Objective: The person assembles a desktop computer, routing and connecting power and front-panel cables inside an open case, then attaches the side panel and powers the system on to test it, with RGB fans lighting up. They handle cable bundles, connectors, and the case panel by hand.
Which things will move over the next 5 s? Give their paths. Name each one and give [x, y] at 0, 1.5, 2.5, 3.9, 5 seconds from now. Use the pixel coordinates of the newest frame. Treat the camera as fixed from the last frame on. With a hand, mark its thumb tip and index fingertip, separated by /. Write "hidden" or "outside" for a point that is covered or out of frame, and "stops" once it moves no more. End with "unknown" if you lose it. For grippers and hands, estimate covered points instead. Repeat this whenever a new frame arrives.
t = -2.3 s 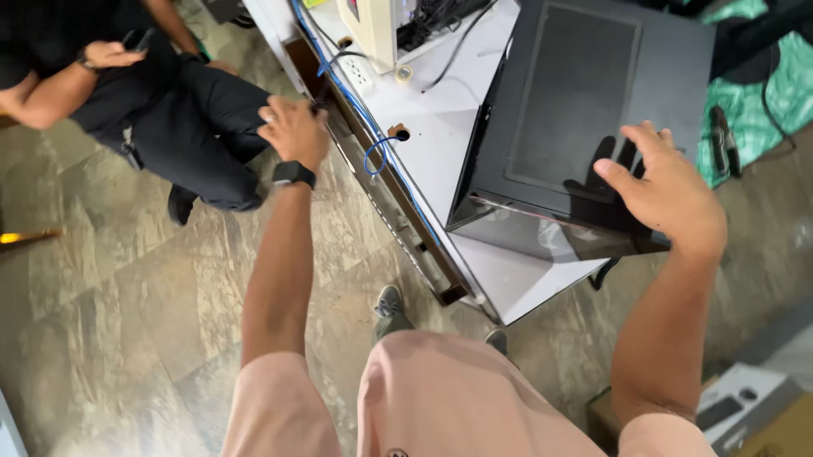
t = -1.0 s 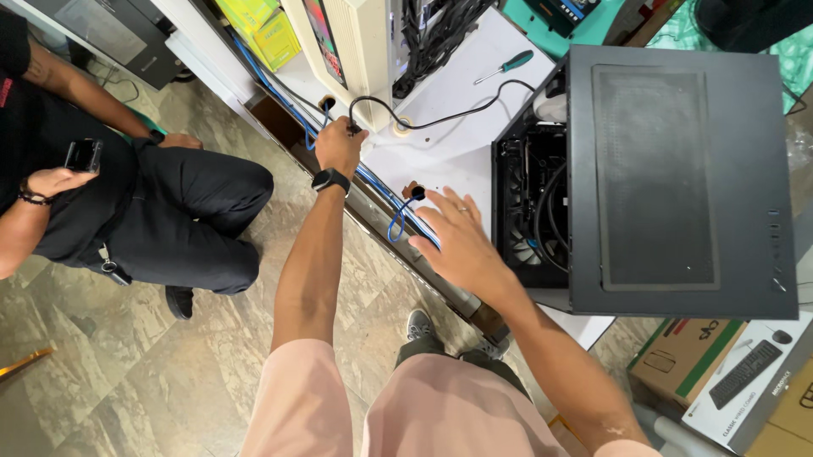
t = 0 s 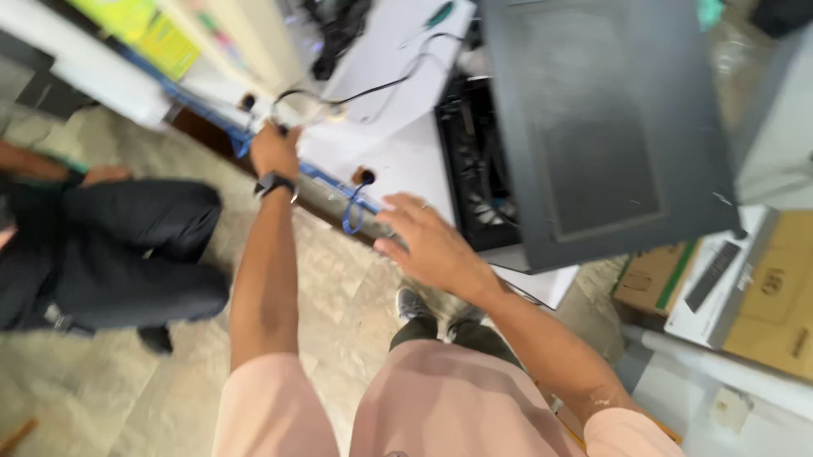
black power cable with plug: [362, 93] [330, 108] stops
left hand: [304, 121]/[275, 120] [524, 175]/[538, 158] [374, 252]/[380, 242] [427, 213]/[442, 196] [438, 189]/[432, 180]
right hand: [379, 249]/[381, 221] [667, 181]/[696, 159] [513, 238]/[568, 228] [435, 212]/[440, 197] [443, 203]/[447, 189]

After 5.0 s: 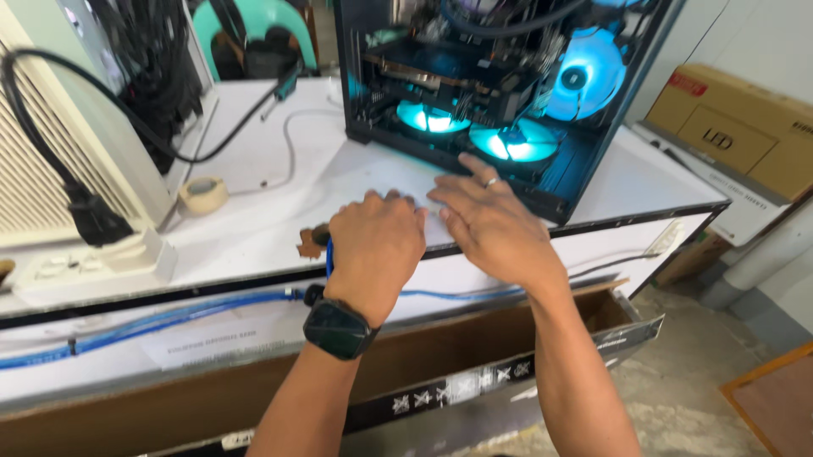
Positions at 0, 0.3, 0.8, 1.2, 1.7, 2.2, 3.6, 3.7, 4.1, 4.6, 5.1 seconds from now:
black power cable with plug: [159, 142] [159, 142] [159, 142] [159, 142] [159, 142] [159, 142] [287, 90] [284, 70] [315, 117] outside outside
left hand: [422, 211]/[404, 217] [420, 207]/[402, 215] [419, 208]/[402, 216] [418, 208]/[402, 216] [415, 206]/[400, 216] [410, 244]/[404, 238] [217, 207]/[176, 176] [270, 181]/[227, 165] [406, 154]/[369, 176] outside/[430, 25] outside
right hand: [446, 216]/[434, 196] [445, 215]/[433, 195] [446, 215]/[436, 203] [443, 215]/[435, 203] [441, 216]/[433, 205] [441, 238]/[430, 223] [292, 239]/[299, 219] [283, 224]/[303, 190] [444, 198]/[442, 199] [732, 34]/[688, 63] outside

